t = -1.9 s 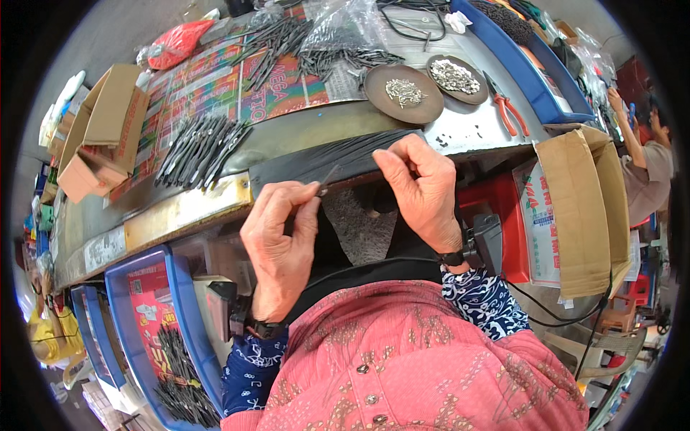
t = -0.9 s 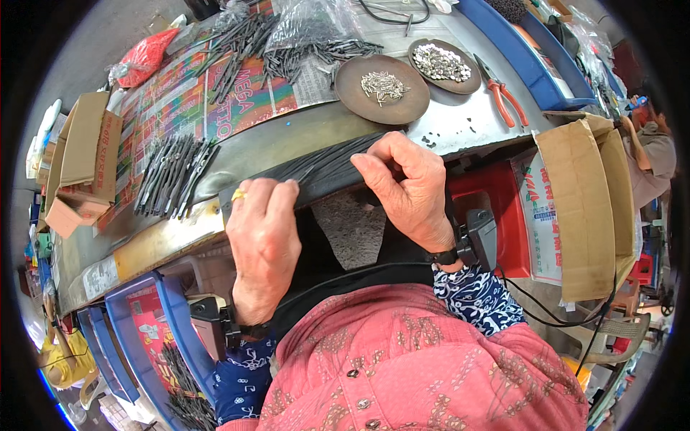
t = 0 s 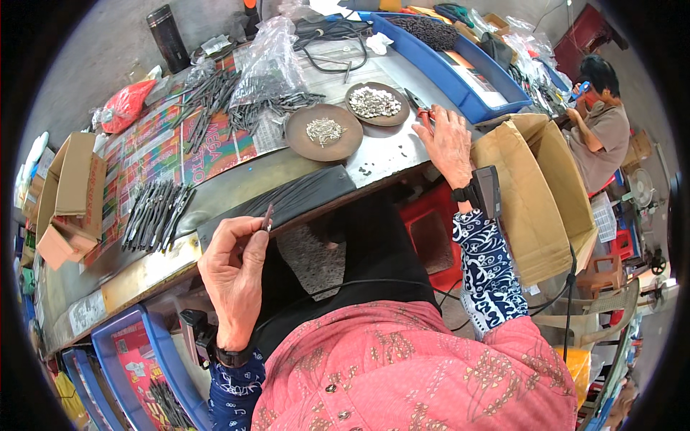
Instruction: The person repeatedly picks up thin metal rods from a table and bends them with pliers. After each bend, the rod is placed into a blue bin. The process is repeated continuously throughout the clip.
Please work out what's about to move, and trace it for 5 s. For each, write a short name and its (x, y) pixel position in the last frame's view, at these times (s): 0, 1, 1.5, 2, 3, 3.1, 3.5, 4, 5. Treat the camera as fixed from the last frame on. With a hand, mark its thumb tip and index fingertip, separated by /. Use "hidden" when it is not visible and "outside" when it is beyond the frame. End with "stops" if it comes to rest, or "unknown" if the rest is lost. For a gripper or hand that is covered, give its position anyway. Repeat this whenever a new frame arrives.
red-handled needle-nose pliers: (420, 110) (303, 268) (290, 283) (293, 284) (292, 262) (289, 255) (289, 262) (299, 267) (295, 255)
thin dark metal rod: (266, 222) (236, 285) (230, 304) (236, 305) (177, 246) (200, 264) (233, 280) (241, 287) (187, 206)
left hand: (264, 232)/(264, 226) (227, 277)/(231, 269) (217, 292)/(221, 287) (228, 296)/(227, 288) (180, 250)/(178, 242) (193, 260)/(194, 254) (222, 270)/(225, 264) (233, 274)/(234, 272) (185, 214)/(179, 206)
right hand: (416, 126)/(434, 110) (327, 282)/(331, 267) (319, 287)/(317, 273) (319, 283)/(323, 275) (320, 277)/(315, 266) (315, 270)/(312, 260) (315, 272)/(313, 258) (321, 278)/(318, 266) (314, 269)/(315, 259)

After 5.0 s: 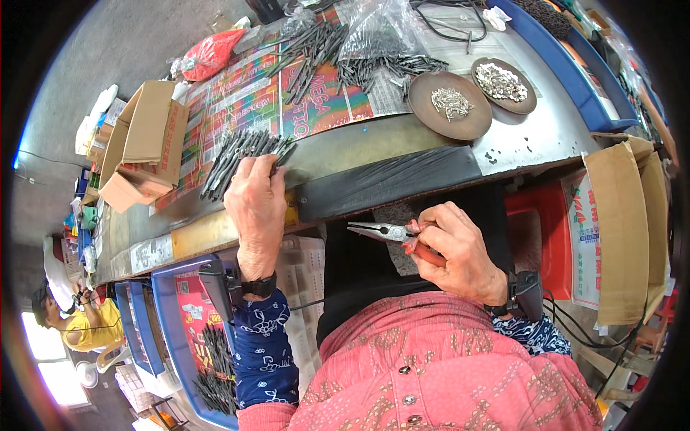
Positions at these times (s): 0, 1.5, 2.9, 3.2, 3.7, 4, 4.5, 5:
red-handled needle-nose pliers: (402, 235) (403, 259) (401, 244) (400, 245) (398, 242) (405, 234) (396, 256) (400, 265)
thin dark metal rod: (282, 159) (283, 261) hidden hidden hidden hidden (273, 260) (275, 271)
thin dark metal rod: hidden (329, 275) (241, 186) hidden hidden hidden (285, 258) (287, 270)
thin dark metal rod: hidden hidden hidden hidden hidden (251, 181) (327, 272) (329, 288)
left hand: (279, 168)/(274, 159) (315, 265)/(319, 253) (255, 180)/(253, 178) (258, 160)/(249, 154) (266, 162)/(256, 157) (265, 167)/(255, 161) (313, 253)/(319, 244) (318, 274)/(318, 265)
right hand: (415, 250)/(419, 241) (426, 269)/(428, 259) (416, 271)/(424, 259) (413, 268)/(421, 254) (414, 266)/(420, 252) (418, 254)/(422, 245) (423, 265)/(423, 257) (418, 273)/(423, 268)

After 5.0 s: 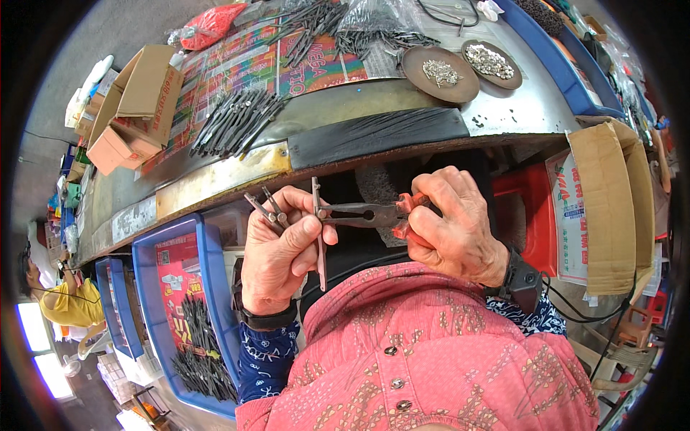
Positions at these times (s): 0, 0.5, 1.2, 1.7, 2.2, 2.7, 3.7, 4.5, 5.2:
red-handled needle-nose pliers: (390, 215) (383, 228) (386, 203) (387, 201) (387, 203) (386, 204) (379, 211) (382, 227) (382, 207)
thin dark metal rod: (264, 212) (309, 256) hidden hidden hidden hidden (248, 220) (303, 261) hidden
thin dark metal rod: (277, 211) (308, 245) hidden hidden hidden hidden (260, 207) hidden hidden
thin dark metal rod: (319, 232) (328, 213) hidden hidden hidden hidden (268, 201) hidden hidden
thin dark metal rod: hidden hidden hidden hidden hidden (262, 108) (310, 225) (329, 210) hidden
left hand: (309, 215)/(308, 208) (316, 223)/(326, 202) (256, 128)/(253, 121) (270, 120)/(262, 107) (276, 114)/(265, 104) (270, 113)/(263, 106) (292, 202)/(296, 201) (321, 213)/(326, 199) (265, 128)/(256, 120)
right hand: (408, 226)/(414, 218) (403, 258)/(399, 241) (400, 225)/(401, 213) (400, 224)/(406, 212) (401, 226)/(402, 213) (401, 229)/(406, 216) (407, 222)/(406, 210) (403, 253)/(395, 238) (400, 225)/(401, 214)

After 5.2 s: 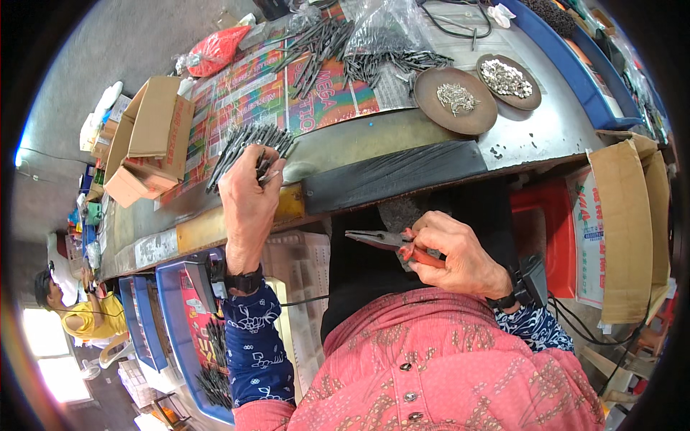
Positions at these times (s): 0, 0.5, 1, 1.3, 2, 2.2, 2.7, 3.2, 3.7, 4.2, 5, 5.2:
red-handled needle-nose pliers: (399, 244) (401, 241) (408, 235) (401, 256) (405, 275) (401, 262) (403, 241) (402, 242) (407, 237) (406, 246) (406, 268) (408, 273)
thin dark metal rod: hidden hidden (268, 253) (271, 267) hidden hidden hidden hidden hidden hidden hidden hidden
thin dark metal rod: hidden hidden (277, 236) (286, 254) hidden hidden hidden hidden hidden hidden hidden hidden
thin dark metal rod: hidden hidden (327, 244) (331, 273) (345, 269) (348, 249) hidden hidden hidden (292, 243) hidden hidden
thin dark metal rod: hidden hidden hidden hidden hidden hidden hidden hidden (266, 162) (333, 257) (340, 255) (355, 262)
left hand: (278, 166)/(268, 158) (276, 166)/(270, 154) (320, 231)/(322, 219) (316, 253)/(321, 250) (348, 272)/(338, 268) (340, 256)/(344, 238) (264, 187)/(263, 173) (261, 162)/(266, 151) (273, 169)/(272, 154) (323, 242)/(326, 234) (344, 265)/(335, 258) (345, 271)/(347, 258)
right hand: (417, 261)/(417, 251) (418, 258)/(417, 249) (423, 250)/(428, 239) (427, 266)/(428, 256) (423, 298)/(415, 288) (418, 287)/(414, 272) (418, 262)/(424, 253) (417, 260)/(420, 251) (422, 259)/(426, 246) (430, 257)/(429, 246) (420, 285)/(419, 276) (423, 296)/(420, 286)

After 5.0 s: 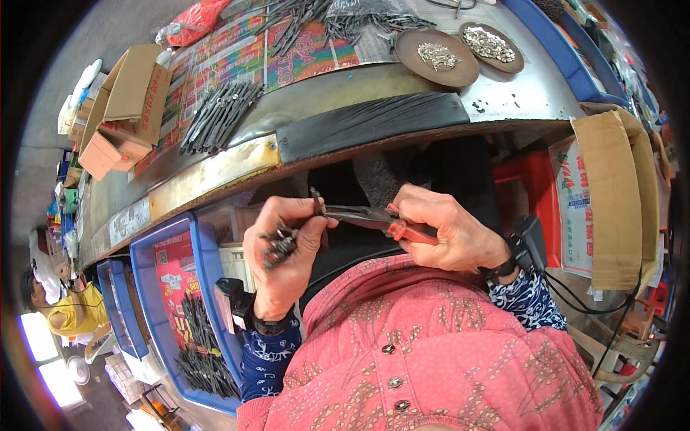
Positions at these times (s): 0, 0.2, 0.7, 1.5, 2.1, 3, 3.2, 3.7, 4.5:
red-handled needle-nose pliers: (387, 222) (390, 229) (387, 192) (382, 194) (385, 193) (386, 191) (386, 195) (387, 206) (385, 229)
thin dark metal rod: (317, 205) (333, 213) hidden hidden hidden (256, 191) (254, 202) (261, 204) hidden
thin dark metal rod: hidden hidden hidden hidden hidden (309, 206) (308, 208) (312, 222) (323, 217)
left hand: (321, 217)/(311, 209) (322, 225)/(324, 207) (264, 150)/(259, 142) (240, 117)/(234, 102) (252, 120)/(243, 99) (290, 185)/(298, 178) (294, 197)/(297, 186) (300, 208)/(304, 197) (325, 224)/(317, 218)
right hand: (404, 241)/(402, 230) (407, 253)/(403, 243) (403, 220)/(410, 206) (402, 214)/(399, 204) (403, 212)/(402, 205) (404, 213)/(403, 195) (405, 214)/(404, 199) (405, 219)/(408, 205) (404, 248)/(408, 236)

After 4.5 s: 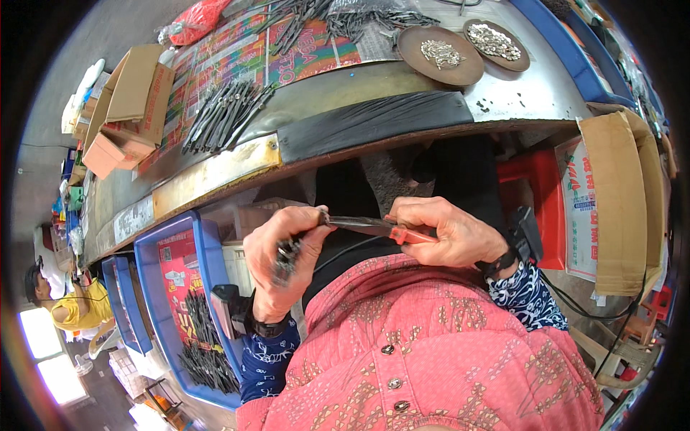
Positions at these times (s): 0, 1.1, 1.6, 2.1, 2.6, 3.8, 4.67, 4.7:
red-handled needle-nose pliers: (387, 230) (388, 196) (388, 196) (391, 183) (388, 211) (385, 206) stops
thin dark metal rod: (323, 218) hidden hidden (261, 168) (264, 208) hidden hidden hidden
thin dark metal rod: hidden hidden hidden (297, 173) (309, 228) hidden hidden hidden
left hand: (326, 224)/(318, 218) (253, 128)/(248, 105) (251, 131)/(252, 106) (298, 164)/(295, 157) (294, 209)/(301, 200) (260, 149)/(255, 145) (248, 117)/(246, 105) (248, 117)/(246, 104)
right hand: (406, 248)/(410, 237) (407, 216)/(407, 206) (408, 216)/(406, 206) (408, 201)/(415, 191) (411, 220)/(415, 211) (406, 226)/(406, 217) (402, 219)/(402, 211) (402, 218)/(403, 210)

